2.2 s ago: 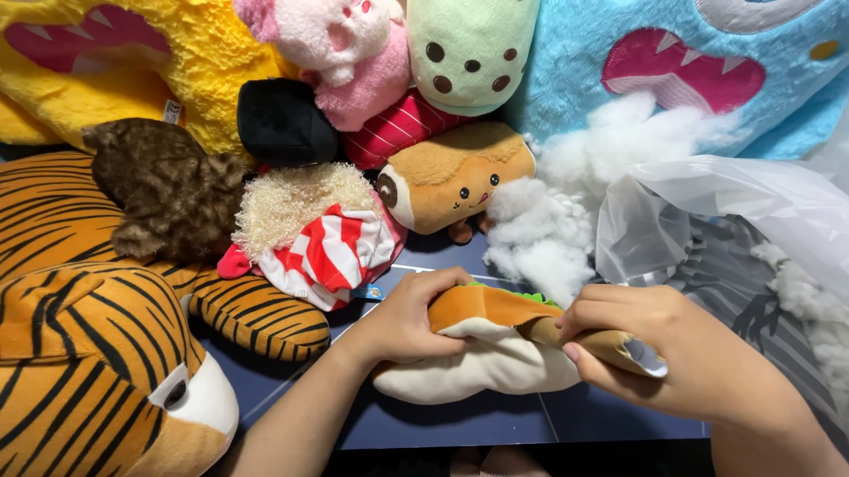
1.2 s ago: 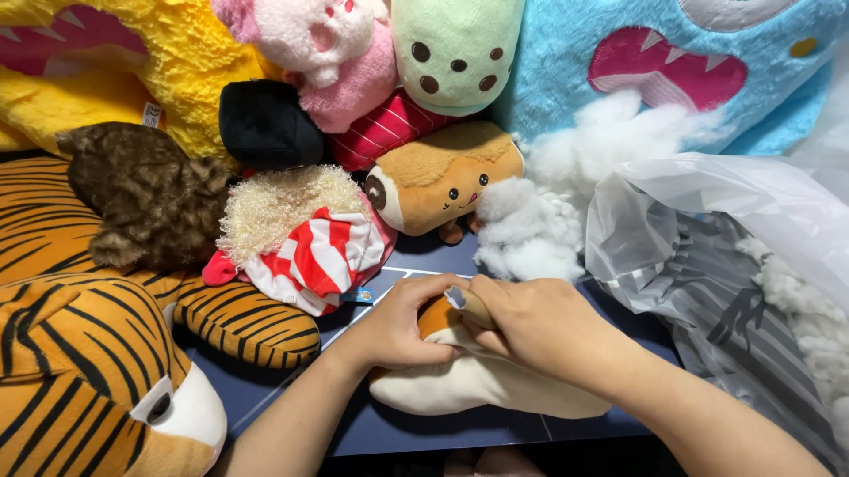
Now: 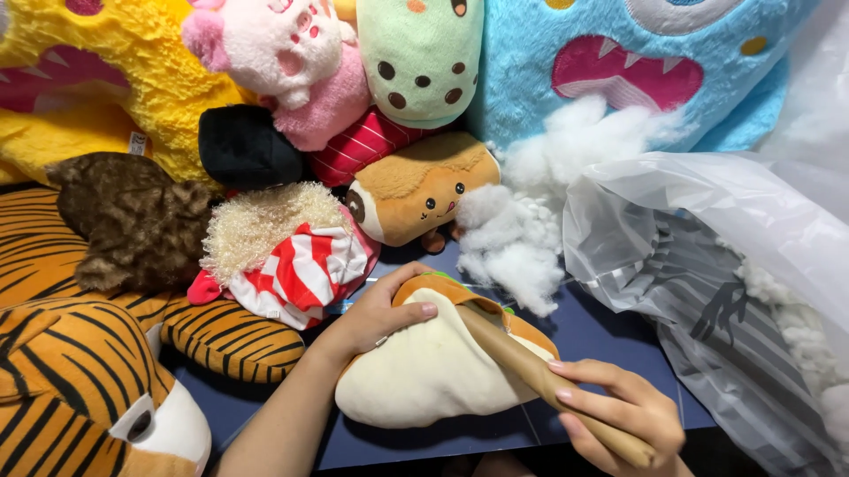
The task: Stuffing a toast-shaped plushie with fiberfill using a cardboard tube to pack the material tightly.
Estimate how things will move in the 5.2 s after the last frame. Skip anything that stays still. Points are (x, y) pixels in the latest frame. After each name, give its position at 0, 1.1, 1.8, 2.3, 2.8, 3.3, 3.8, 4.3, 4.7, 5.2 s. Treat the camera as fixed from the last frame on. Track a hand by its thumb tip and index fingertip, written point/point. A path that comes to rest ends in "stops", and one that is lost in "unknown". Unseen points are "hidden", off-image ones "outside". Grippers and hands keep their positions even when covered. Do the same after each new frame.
toast-shaped plushie: (435, 358) (445, 370) (437, 370) (447, 376) (446, 380) (449, 379) (449, 377) (447, 377) (448, 379) (445, 372)
brown cardboard tube: (544, 380) (540, 338) (517, 355) (558, 318) (477, 312) stops
left hand: (437, 308)/(444, 285) (443, 320)/(456, 291) (444, 307)/(445, 295) (444, 327)/(453, 308) (448, 321)/(456, 301) (449, 323)/(463, 303) (449, 324)/(464, 304) (446, 323)/(463, 303) (446, 326)/(463, 295) (444, 323)/(460, 293)
right hand: (565, 412)/(561, 392) (582, 334)/(567, 330) (545, 369)/(539, 354) (609, 352)/(594, 329) (666, 287)/(662, 285) (665, 237)/(664, 219) (662, 238)/(663, 207) (670, 259)/(674, 283) (516, 300)/(519, 263) (500, 273)/(488, 232)

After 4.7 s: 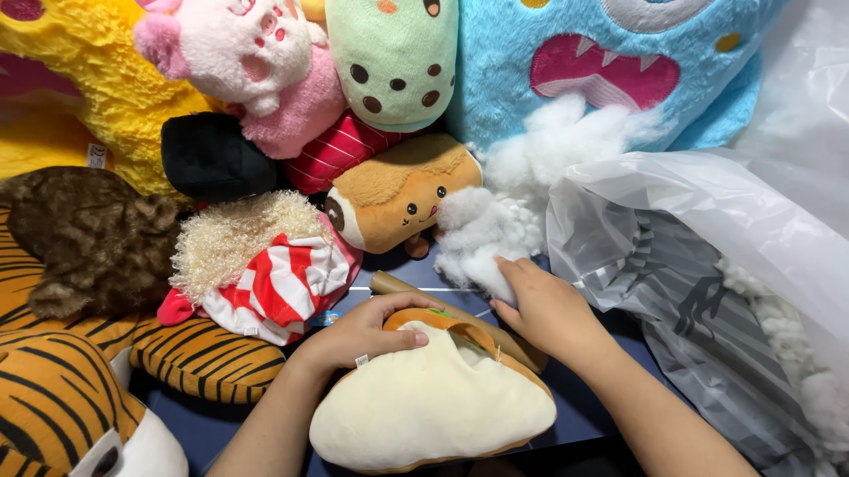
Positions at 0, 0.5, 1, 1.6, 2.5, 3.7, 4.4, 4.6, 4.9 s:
clump of white fiberfill: (486, 240) (472, 227) (477, 230) (464, 231) (457, 231) (450, 259) (491, 240) (511, 244) (501, 277)
right hand: (499, 307)/(500, 268) (482, 278)/(468, 238) (481, 291)/(478, 282) (469, 280)/(488, 295) (496, 284)/(468, 252) (460, 276)/(443, 251) (487, 238)/(483, 232) (514, 244)/(505, 226) (495, 279)/(517, 268)

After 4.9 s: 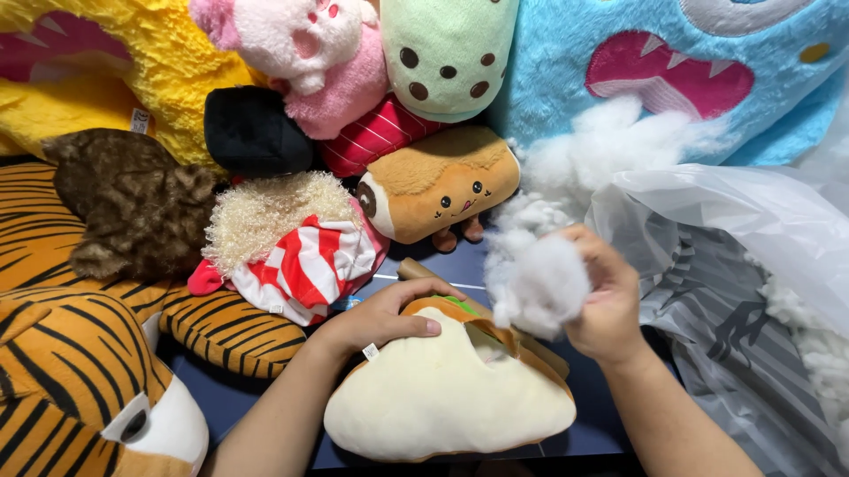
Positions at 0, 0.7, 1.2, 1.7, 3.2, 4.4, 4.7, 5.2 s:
toast-shaped plushie: (448, 384) (437, 384) (442, 367) (427, 375) (437, 380) stops
brown cardboard tube: (483, 315) (483, 315) (483, 315) (483, 315) (492, 310) (585, 359) (587, 357) (569, 358)
clump of white fiberfill: (540, 282) (519, 300) (504, 313) (471, 336) (483, 339) hidden hidden hidden
left hand: (440, 326)/(464, 295) (443, 327)/(465, 301) (432, 309)/(447, 280) (433, 320)/(450, 289) (412, 324)/(447, 295) (419, 322)/(455, 289) stops
right hand: (530, 283)/(553, 273) (471, 342)/(485, 352) (511, 321)/(510, 296) (450, 401)/(502, 356) (523, 353)/(523, 317) (640, 388)/(638, 354) (639, 386)/(635, 348) (595, 375)/(592, 390)

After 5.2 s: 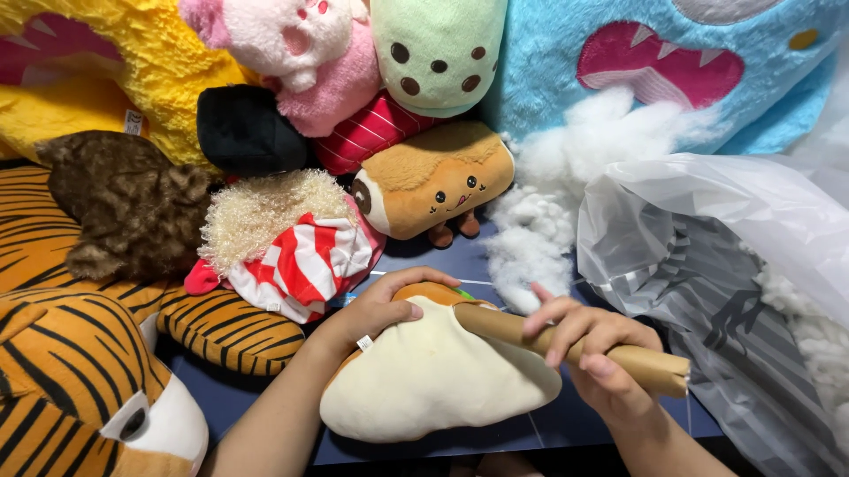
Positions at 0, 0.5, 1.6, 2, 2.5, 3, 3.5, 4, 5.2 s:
brown cardboard tube: (564, 344) (595, 349) (529, 349) (576, 343) (586, 352) (589, 349) (600, 333) (527, 317) (510, 316)
small clump of white fiberfill: (528, 236) (528, 236) (528, 236) (528, 236) (528, 236) (528, 236) (528, 236) (528, 236) (506, 237)
left hand: (418, 316)/(456, 285) (417, 309)/(445, 300) (413, 310)/(448, 293) (419, 302)/(443, 297) (418, 304)/(444, 294) (423, 308)/(442, 302) (405, 317)/(445, 308) (406, 316)/(444, 314) (410, 315)/(448, 308)
right hand: (589, 360)/(587, 376) (584, 355)/(604, 377) (502, 368)/(530, 379) (547, 358)/(580, 375) (607, 388)/(606, 394) (564, 359)/(595, 372) (646, 357)/(645, 341) (576, 365)/(566, 343) (506, 241)/(518, 189)

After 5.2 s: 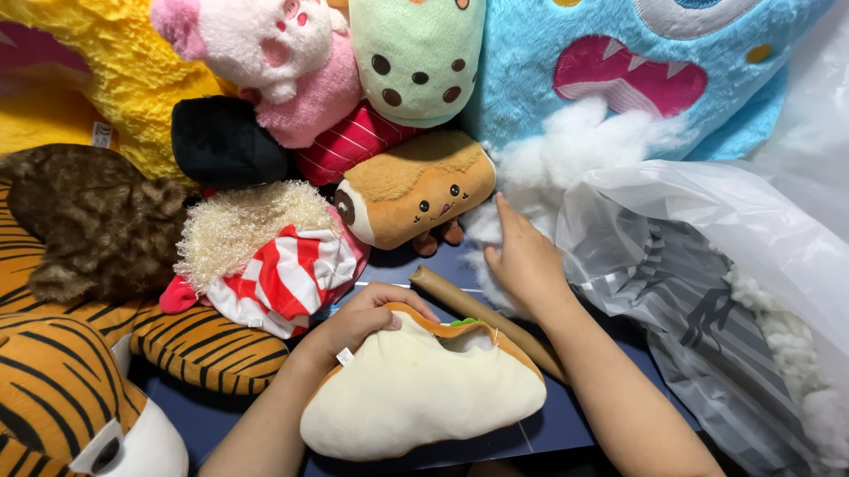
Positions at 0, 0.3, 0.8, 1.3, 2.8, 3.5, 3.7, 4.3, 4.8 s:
small clump of white fiberfill: (491, 245) (485, 244) (482, 242) (492, 232) (475, 256) (465, 257) (456, 259) (463, 258) (444, 331)
left hand: (398, 326)/(435, 317) (398, 326)/(435, 317) (399, 328)/(436, 319) (401, 327)/(438, 316) (402, 323)/(439, 313) (400, 326)/(435, 315) (399, 322)/(434, 312) (398, 324)/(435, 310) (397, 318)/(437, 298)
right hand: (491, 249)/(501, 198) (491, 255)/(495, 237) (502, 244)/(491, 200) (473, 235)/(489, 257) (533, 224)/(534, 224) (482, 295)/(468, 272) (485, 269)/(482, 268) (476, 266)/(473, 255) (457, 336)/(448, 341)

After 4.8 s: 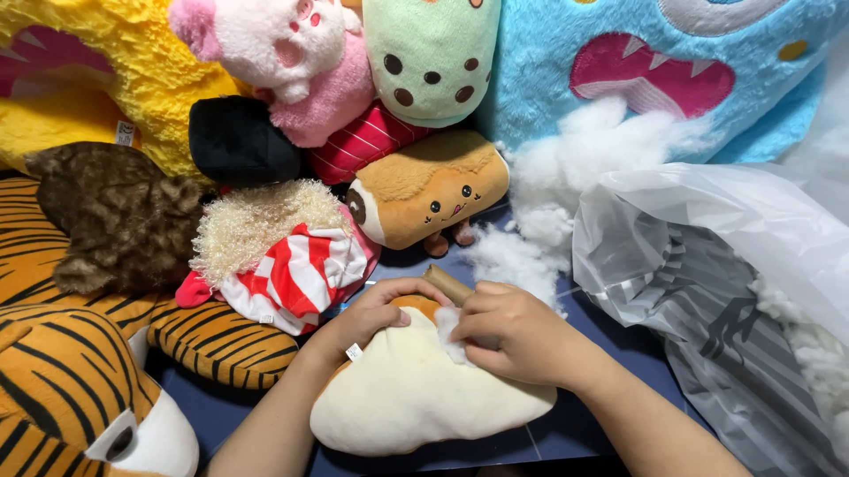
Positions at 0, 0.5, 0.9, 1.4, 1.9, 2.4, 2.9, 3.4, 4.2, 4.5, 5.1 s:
brown cardboard tube: (511, 325) (511, 325) (511, 325) (513, 320) (545, 331) (614, 374) (532, 406) (576, 388) (563, 361) (553, 370) (663, 362)
small clump of white fiberfill: (452, 333) (467, 327) (470, 326) (474, 324) (479, 326) hidden hidden hidden hidden hidden (481, 333)
left hand: (406, 317)/(446, 299) (417, 322)/(417, 293) (420, 315)/(409, 301) (410, 309)/(408, 293) (418, 312)/(422, 287) (418, 304)/(422, 283) (420, 311)/(425, 294) (413, 305)/(418, 293) (419, 308)/(419, 301) (413, 304)/(414, 301) (416, 320)/(414, 320)
right hand: (465, 338)/(456, 343) (489, 326)/(478, 302) (438, 420)/(432, 339) (550, 342)/(540, 333) (580, 371)/(593, 354) (669, 399)/(708, 386) (552, 453)/(554, 459) (616, 415)/(612, 403) (582, 369)/(574, 361) (554, 378)/(548, 382) (821, 468)/(743, 395)

